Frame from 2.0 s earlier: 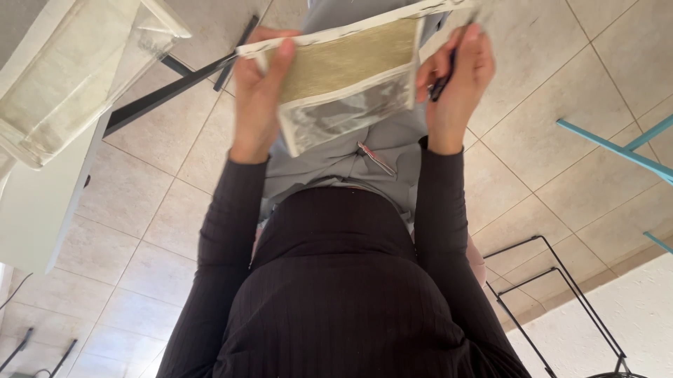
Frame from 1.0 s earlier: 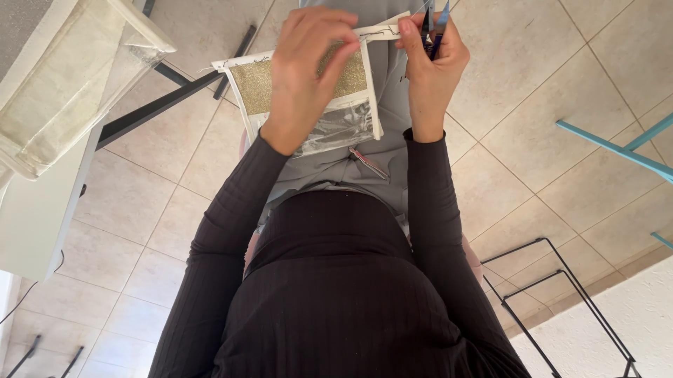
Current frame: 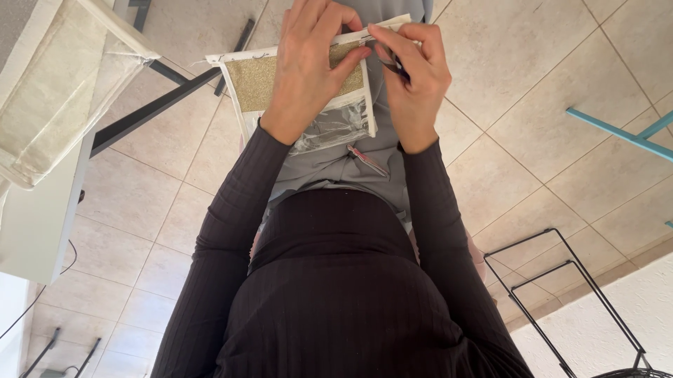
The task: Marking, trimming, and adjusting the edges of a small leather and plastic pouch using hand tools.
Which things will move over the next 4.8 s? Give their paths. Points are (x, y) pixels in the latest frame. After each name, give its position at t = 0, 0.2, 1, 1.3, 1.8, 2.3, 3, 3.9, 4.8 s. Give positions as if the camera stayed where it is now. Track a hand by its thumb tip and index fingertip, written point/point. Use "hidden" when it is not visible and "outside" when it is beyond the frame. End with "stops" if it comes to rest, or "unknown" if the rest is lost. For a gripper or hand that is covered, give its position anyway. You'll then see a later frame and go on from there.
dark blue thread snips: (399, 65) (402, 60) (369, 76) (369, 76) (370, 70) (370, 66) (373, 70) (381, 66) (406, 69)
left hand: (368, 46)/(352, 33) (369, 51)/(354, 34) (361, 26)/(347, 45) (359, 20)/(340, 45) (358, 20)/(337, 48) (357, 24)/(340, 49) (356, 22)/(338, 47) (364, 31)/(363, 41) (368, 29)/(364, 42)
right hand: (385, 43)/(373, 27) (381, 31)/(377, 29) (369, 63)/(355, 83) (370, 61)/(356, 80) (375, 58)/(359, 78) (363, 53)/(360, 81) (356, 57)/(365, 88) (371, 54)/(374, 84) (400, 49)/(378, 66)

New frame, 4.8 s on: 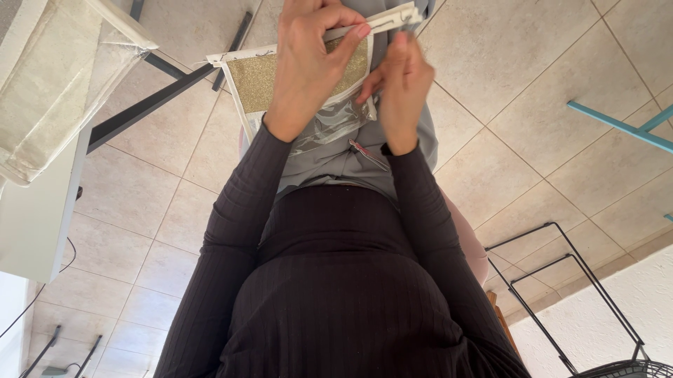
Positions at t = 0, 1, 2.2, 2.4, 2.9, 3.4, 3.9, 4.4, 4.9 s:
dark blue thread snips: (406, 63) (413, 55) (458, 42) (466, 39) (455, 40) (444, 56) (398, 77) (396, 59) (423, 65)
left hand: (366, 23)/(362, 36) (401, 13)/(401, 24) (397, 17)/(390, 30) (398, 15)/(391, 29) (397, 16)/(392, 31) (401, 31)/(409, 14) (387, 25)/(384, 28) (384, 26)/(385, 31) (378, 18)/(381, 26)
right hand: (399, 42)/(376, 60) (405, 45)/(398, 77) (423, 11)/(421, 14) (445, 8)/(439, 18) (420, 13)/(421, 17) (415, 23)/(412, 34) (409, 53)/(372, 82) (404, 38)/(387, 70) (426, 42)/(420, 45)

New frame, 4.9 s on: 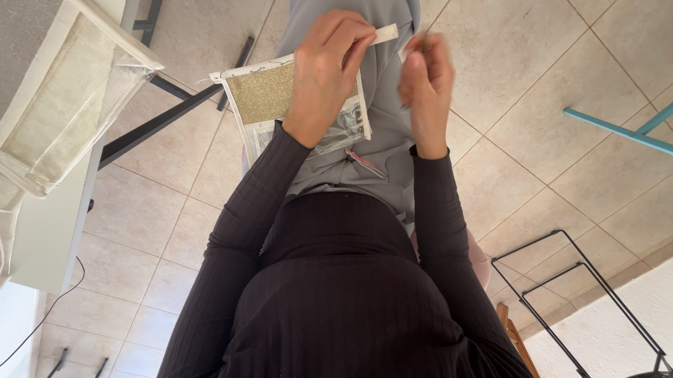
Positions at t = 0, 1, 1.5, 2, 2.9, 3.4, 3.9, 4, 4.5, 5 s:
gold and clear plastic pouch with white trim: (300, 106) (319, 127) (319, 127) (319, 127) (319, 127) (319, 127) (319, 127) (319, 127) (302, 160) (297, 160)
dark blue thread snips: (412, 73) (436, 73) (447, 54) (457, 38) outside (504, 29) (484, 30) (470, 46) (385, 116) (404, 89)
left hand: (368, 33)/(370, 39) (414, 10)/(403, 19) (426, 2)/(405, 8) outside outside unknown
right hand: (413, 52)/(409, 56) (432, 35)/(417, 50) (419, 39)/(414, 67) (434, 12)/(432, 12) outside (475, 16)/(472, 9) (459, 14)/(452, 11) (448, 30)/(441, 29) (352, 126)/(366, 119) (373, 88)/(372, 82)

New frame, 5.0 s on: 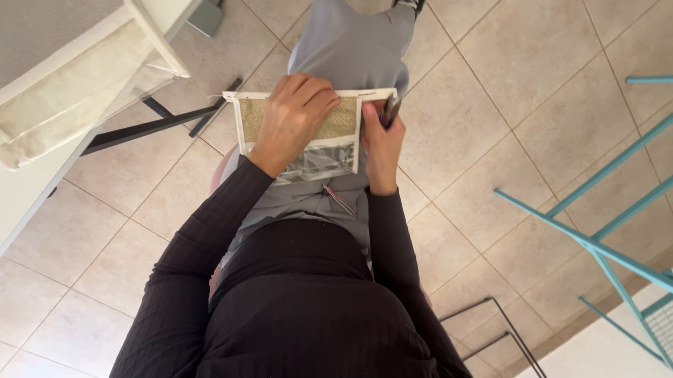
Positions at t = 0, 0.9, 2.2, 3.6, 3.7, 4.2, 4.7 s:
gold and clear plastic pouch with white trim: (299, 136) (316, 135) (313, 131) (324, 130) (324, 128) (311, 130) (301, 113)
dark blue thread snips: (390, 111) (393, 99) (407, 98) (337, 212) stops
pink and white tweezers: (340, 200) (340, 200) (340, 200) (346, 196) (352, 193) (339, 120) (318, 103)
left hand: (338, 96)/(332, 100) (289, 101)/(286, 108) (323, 70)/(320, 75) (309, 138)/(294, 113) (300, 130)/(296, 118) (276, 102)/(282, 97) (280, 99)/(283, 102)
right hand: (363, 105)/(362, 102) (372, 86)/(384, 111) (381, 87)/(382, 105) (347, 197)/(348, 194) (350, 194)/(353, 192) (324, 121)/(333, 115) (305, 104)/(316, 97)

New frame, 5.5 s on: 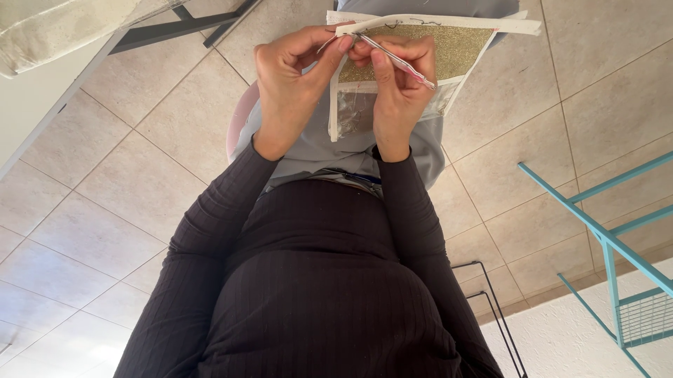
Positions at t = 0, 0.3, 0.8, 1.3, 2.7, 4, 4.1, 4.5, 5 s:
pink and white tweezers: (397, 61) (397, 59) (402, 58) (407, 57) (400, 62) (438, 63) (429, 64) (431, 62) (425, 61)
left hand: (349, 40)/(350, 44) (349, 38)/(352, 42) (351, 37)/(351, 37) (350, 33)/(344, 49) (354, 34)/(332, 70) (377, 35)/(328, 67) (381, 33)/(333, 66) stops
right hand: (379, 49)/(386, 50) (376, 50)/(385, 49) (385, 45)/(390, 53) (387, 47)/(395, 47) (379, 50)/(388, 50) (415, 51)/(424, 45) (409, 53)/(420, 47) (410, 47)/(417, 48) (404, 47)/(411, 47)

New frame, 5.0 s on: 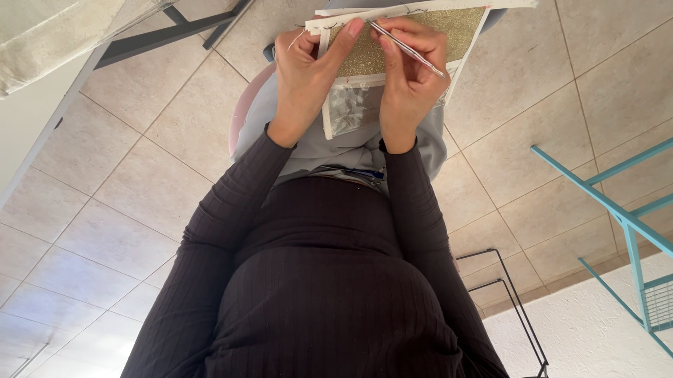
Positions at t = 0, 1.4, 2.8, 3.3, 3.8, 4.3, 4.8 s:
pink and white tweezers: (408, 49) (414, 48) (435, 54) (457, 55) (465, 51) (454, 71) (470, 40)
left hand: (361, 23)/(317, 63) (360, 27)/(320, 67) (374, 21)/(356, 38) (377, 12)/(400, 7) (374, 9)/(398, 9) (372, 9)/(396, 9) (374, 13)/(401, 15)
right hand: (386, 36)/(393, 36) (389, 35)/(397, 35) (422, 33)/(429, 38) (440, 41)/(451, 42) (451, 34)/(454, 40) (437, 53)/(446, 58) (444, 28)/(456, 26)

